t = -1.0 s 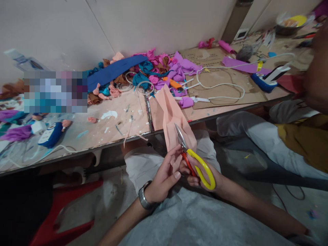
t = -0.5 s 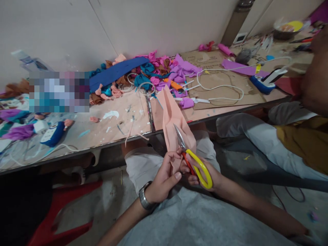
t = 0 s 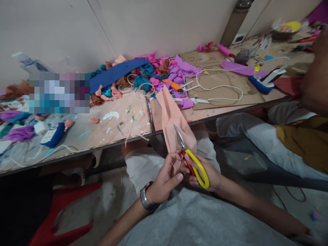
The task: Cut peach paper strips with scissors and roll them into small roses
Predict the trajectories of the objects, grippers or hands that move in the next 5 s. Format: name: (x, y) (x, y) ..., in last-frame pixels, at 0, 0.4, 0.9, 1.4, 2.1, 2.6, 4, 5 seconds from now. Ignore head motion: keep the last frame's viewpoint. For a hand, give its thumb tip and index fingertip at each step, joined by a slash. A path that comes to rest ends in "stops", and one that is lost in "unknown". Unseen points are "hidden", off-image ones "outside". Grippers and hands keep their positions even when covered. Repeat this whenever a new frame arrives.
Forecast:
yellow and red handled scissors: (188, 154) (186, 154) (189, 160) (193, 159) (193, 159) (194, 159) (189, 154) (183, 153)
left hand: (183, 175)/(182, 163) (182, 174)/(181, 156) (168, 123)/(160, 108) (160, 116)/(165, 101) (164, 115)/(177, 109) (162, 119)/(167, 116) (166, 139)/(173, 136) (167, 145)/(173, 145)
right hand: (185, 155)/(181, 156) (184, 156)/(179, 156) (183, 165)/(181, 159) (188, 165)/(184, 157) (188, 165)/(184, 156) (187, 165)/(184, 157) (185, 157)/(179, 155) (179, 156)/(174, 154)

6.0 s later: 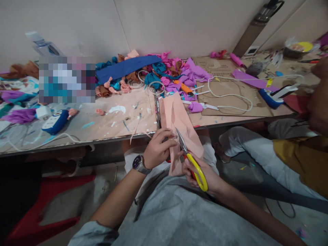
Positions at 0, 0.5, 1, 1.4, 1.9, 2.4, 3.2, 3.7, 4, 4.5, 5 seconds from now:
peach paper sheet: (180, 129) (180, 129) (181, 128) (183, 127) (184, 130) (183, 129) (184, 129) stops
left hand: (171, 143)/(177, 145) (172, 143)/(179, 143) (174, 143)/(180, 142) (180, 147)/(183, 144) (181, 150)/(185, 148) (180, 151)/(183, 149) (171, 132)/(173, 130) (170, 134)/(173, 132) (172, 137)/(177, 136) (172, 139)/(177, 138) (170, 138)/(175, 129)
right hand: (185, 160)/(179, 156) (185, 161)/(180, 157) (186, 161)/(183, 161) (189, 159)/(186, 166) (187, 156)/(187, 164) (184, 158)/(187, 163) (185, 158)/(182, 156) (186, 160)/(184, 165) (186, 158)/(187, 170) (185, 156)/(183, 160) (184, 157)/(180, 155)

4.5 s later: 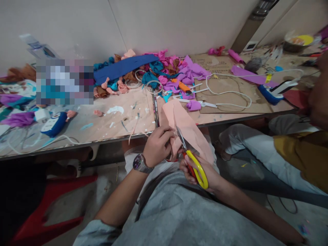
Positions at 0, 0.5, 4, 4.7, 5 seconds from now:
yellow and red handled scissors: (188, 154) (187, 154) (190, 162) (206, 146) (202, 160)
peach paper sheet: (186, 131) (185, 129) (187, 128) (207, 117) (196, 125)
left hand: (170, 139)/(175, 137) (168, 138)/(174, 129) (179, 116)/(171, 112) (189, 129)/(191, 123) (177, 118)/(192, 121)
right hand: (184, 155)/(182, 159) (182, 157)/(179, 155) (179, 169)/(181, 158) (198, 151)/(195, 144) (197, 171)/(190, 159)

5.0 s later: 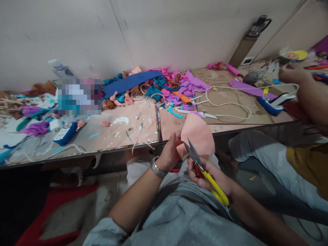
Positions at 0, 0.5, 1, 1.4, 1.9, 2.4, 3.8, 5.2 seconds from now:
yellow and red handled scissors: (203, 172) (199, 182) (216, 169) (213, 140) (211, 152) (214, 148) (217, 143) (201, 173)
peach paper sheet: (196, 137) (180, 132) (178, 137) (192, 144) (190, 154) (188, 155) (192, 138) (175, 123)
left hand: (178, 130)/(193, 132) (170, 125)/(162, 121) (168, 132)/(164, 129) (180, 149)/(176, 145) (187, 149)/(184, 138) (179, 149)/(179, 139) (182, 141)/(180, 133) (166, 125)/(173, 132)
right hand: (198, 183)/(191, 170) (192, 194)/(187, 179) (203, 172)/(204, 161) (196, 146)/(206, 136) (190, 163)/(200, 147) (195, 156)/(206, 142) (196, 148)/(211, 137) (201, 181)/(190, 176)

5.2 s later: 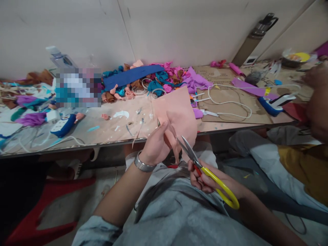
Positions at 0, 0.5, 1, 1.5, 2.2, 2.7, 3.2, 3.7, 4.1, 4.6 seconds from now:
peach paper sheet: (178, 118) (179, 120) (181, 121) (182, 123) (183, 123) (181, 126) (181, 121) (184, 121) (183, 121) (184, 126)
right hand: (201, 176)/(190, 171) (197, 176)/(188, 171) (197, 175)/(188, 171) (197, 173)/(189, 169) (195, 173)/(188, 169) (195, 171)/(188, 169) (198, 173)/(189, 168) (198, 169)/(190, 164) stops

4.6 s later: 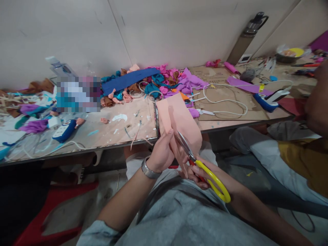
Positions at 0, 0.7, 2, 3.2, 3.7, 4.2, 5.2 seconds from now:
peach paper sheet: (179, 126) (180, 126) (178, 126) (180, 123) (182, 128) (183, 129) (188, 127)
left hand: (175, 128)/(180, 131) (176, 128)/(185, 130) (172, 126)/(185, 134) (175, 125)/(184, 136) (182, 130)/(188, 141) (183, 132)/(187, 143) (187, 132)/(189, 146)
right hand: (192, 167)/(187, 164) (188, 164)/(185, 164) (187, 168)/(186, 166) (197, 172)/(189, 166) (196, 169)/(189, 164) (195, 168)/(188, 164) (191, 163)/(188, 163)

